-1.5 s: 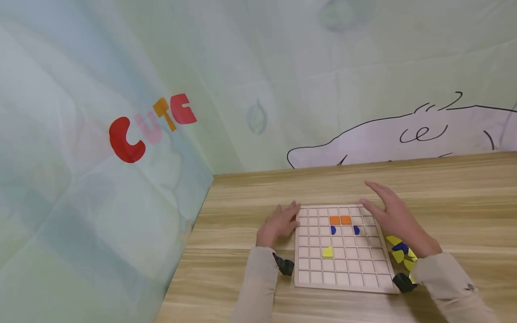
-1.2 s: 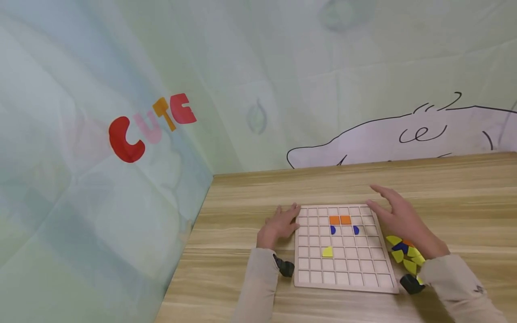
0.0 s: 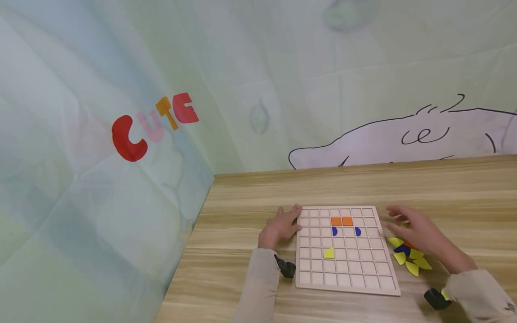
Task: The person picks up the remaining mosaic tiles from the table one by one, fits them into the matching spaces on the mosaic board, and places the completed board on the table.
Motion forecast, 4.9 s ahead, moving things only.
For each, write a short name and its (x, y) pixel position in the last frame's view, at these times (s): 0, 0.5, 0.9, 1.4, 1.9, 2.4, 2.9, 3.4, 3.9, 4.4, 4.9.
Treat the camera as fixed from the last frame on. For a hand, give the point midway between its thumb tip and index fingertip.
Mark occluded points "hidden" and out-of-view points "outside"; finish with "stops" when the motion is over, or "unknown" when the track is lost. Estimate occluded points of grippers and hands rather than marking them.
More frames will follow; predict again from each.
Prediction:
yellow quarter-circle tile: (396, 242) (396, 242) (396, 242) (396, 242) (394, 240) (393, 240) (391, 237) (384, 229) (376, 227) (362, 230) (355, 233)
right hand: (372, 214) (372, 223) (374, 230) (378, 237) (378, 240) (378, 240) (376, 238) (369, 229) (361, 227) (348, 230) (341, 231)

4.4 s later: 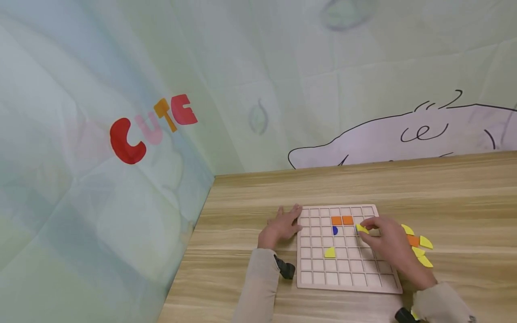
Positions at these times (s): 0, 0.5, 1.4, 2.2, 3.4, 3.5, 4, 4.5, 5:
yellow quarter-circle tile: (363, 229) (355, 232) (345, 241) (342, 250) stops
right hand: (349, 228) (341, 230) (331, 241) (328, 250) (331, 248) (331, 248) (345, 246) (370, 242) (399, 238)

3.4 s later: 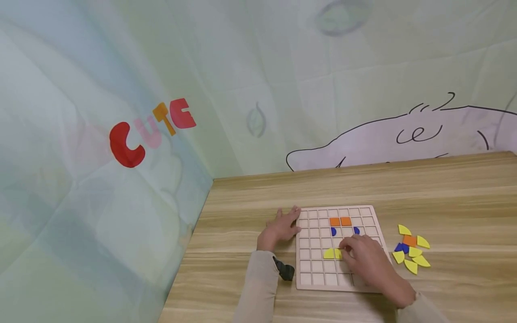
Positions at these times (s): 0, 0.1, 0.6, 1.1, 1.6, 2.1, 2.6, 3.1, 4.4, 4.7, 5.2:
yellow quarter-circle tile: (422, 242) (422, 242) (422, 242) (422, 242) (422, 242) (422, 242) (421, 239) (415, 237) (377, 230) (365, 234) (354, 241)
right hand: (330, 248) (330, 249) (344, 247) (368, 242) (397, 238) (411, 239) (408, 238) (403, 236) (365, 231) (355, 235) (342, 242)

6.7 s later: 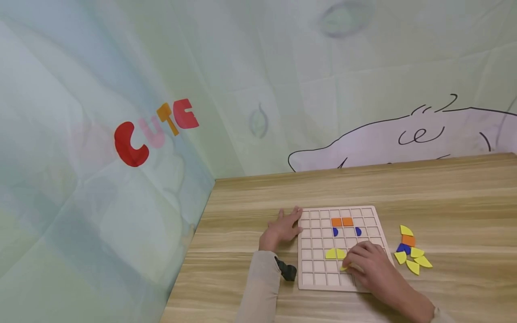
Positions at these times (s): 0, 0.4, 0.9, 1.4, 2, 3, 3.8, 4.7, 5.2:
right hand: (334, 268) (335, 271) (336, 265) (335, 266) (339, 263) (379, 259) (399, 265) (402, 268) (403, 268)

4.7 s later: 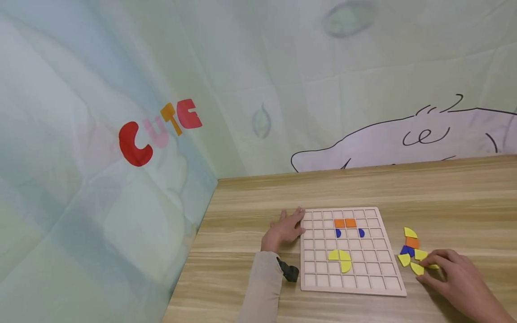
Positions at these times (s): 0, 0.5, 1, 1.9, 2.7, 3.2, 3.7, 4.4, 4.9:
yellow quarter-circle tile: (418, 268) (418, 268) (415, 263) (389, 246) (366, 244) (349, 254) (339, 260) (334, 265) (333, 265)
right hand: (406, 270) (407, 270) (405, 266) (379, 248) (357, 247) (340, 255) (329, 262) (323, 267) (323, 266)

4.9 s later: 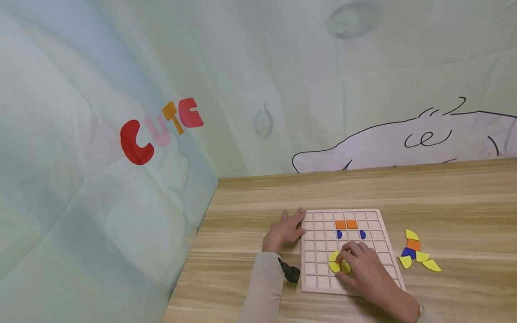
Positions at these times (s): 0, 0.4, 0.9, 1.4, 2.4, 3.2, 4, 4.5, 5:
right hand: (324, 268) (323, 267) (323, 266) (332, 259) (379, 248) (392, 252) (387, 247) (384, 246) (382, 245)

